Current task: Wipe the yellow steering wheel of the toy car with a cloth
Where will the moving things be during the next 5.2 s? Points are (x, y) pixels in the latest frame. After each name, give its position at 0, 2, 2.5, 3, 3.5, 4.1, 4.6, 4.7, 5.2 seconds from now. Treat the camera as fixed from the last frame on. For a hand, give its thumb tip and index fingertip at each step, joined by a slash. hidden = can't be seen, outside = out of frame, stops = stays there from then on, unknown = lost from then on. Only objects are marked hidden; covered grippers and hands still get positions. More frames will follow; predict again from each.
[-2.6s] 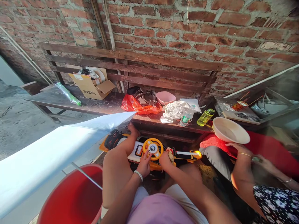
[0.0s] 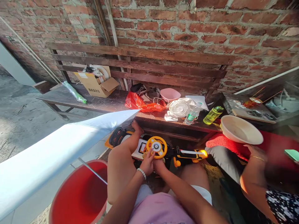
yellow patterned cloth: hidden (167, 150) (155, 141) (163, 143) (158, 157) (152, 140) (153, 159) (157, 160) (155, 143)
left hand: (152, 163)/(156, 152) (153, 164)/(156, 152) (153, 164)/(156, 152) (153, 164)/(156, 151) (155, 163)/(156, 151) (145, 149)/(152, 153) (144, 150)/(152, 151) (143, 150)/(151, 151) (151, 163)/(150, 150)
right hand: (152, 162)/(146, 157) (166, 156)/(165, 147) (159, 145)/(153, 137) (163, 153)/(164, 142) (157, 166)/(156, 157) (154, 148)/(149, 138) (160, 173)/(151, 161) (165, 177)/(156, 164) (159, 155)/(153, 142)

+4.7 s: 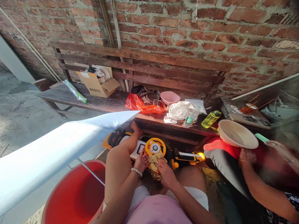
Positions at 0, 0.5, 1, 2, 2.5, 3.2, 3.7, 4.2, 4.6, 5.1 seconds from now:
yellow patterned cloth: (155, 162) (154, 145) (153, 144) (153, 148) (151, 145) (157, 159) (161, 139) (150, 148) (156, 160) (149, 151)
left hand: (142, 151)/(149, 153) (150, 165)/(149, 152) (148, 165)/(147, 151) (150, 162)/(149, 150) (148, 163)/(148, 150) (148, 162)/(148, 149) stops
right hand: (163, 179)/(154, 166) (158, 156)/(153, 143) (157, 152)/(154, 144) (156, 157)/(151, 147) (156, 148)/(150, 143) (154, 171)/(153, 160) (162, 147)/(161, 137) (152, 157)/(148, 149) (161, 174)/(153, 162) (152, 158)/(147, 149)

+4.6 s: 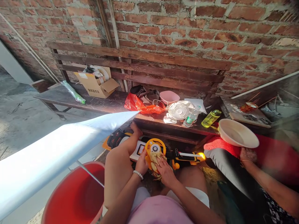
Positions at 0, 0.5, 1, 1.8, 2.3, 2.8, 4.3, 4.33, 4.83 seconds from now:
yellow patterned cloth: (156, 161) (148, 152) (152, 144) (152, 163) (159, 145) (149, 152) (162, 155) (161, 155) (159, 157)
right hand: (161, 175)/(153, 163) (152, 159)/(147, 150) (157, 149)/(151, 143) (157, 173)/(151, 163) (158, 150)/(159, 144) (152, 164)/(146, 154) (164, 168)/(160, 155) (164, 169)/(159, 156) (164, 165)/(159, 153)

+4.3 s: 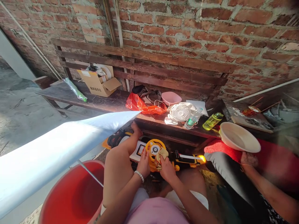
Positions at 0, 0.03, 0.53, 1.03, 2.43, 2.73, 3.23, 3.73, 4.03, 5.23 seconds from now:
yellow patterned cloth: (162, 156) (161, 156) (159, 158) (157, 148) (153, 161) (154, 150) (151, 152) (154, 161) (153, 151) (153, 162)
right hand: (164, 169)/(160, 156) (163, 170)/(159, 157) (163, 166)/(159, 154) (158, 158)/(155, 148) (158, 173)/(152, 163) (157, 159)/(152, 149) (154, 161)/(149, 154) (160, 171)/(154, 159) (156, 162)/(152, 151) (157, 176)/(150, 164)

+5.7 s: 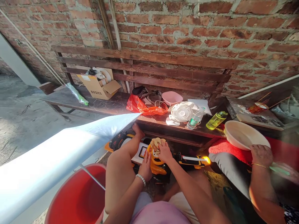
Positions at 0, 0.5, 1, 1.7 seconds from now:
yellow patterned cloth: (157, 146) (162, 155) stops
right hand: (158, 154)/(157, 143) (163, 167)/(163, 155) stops

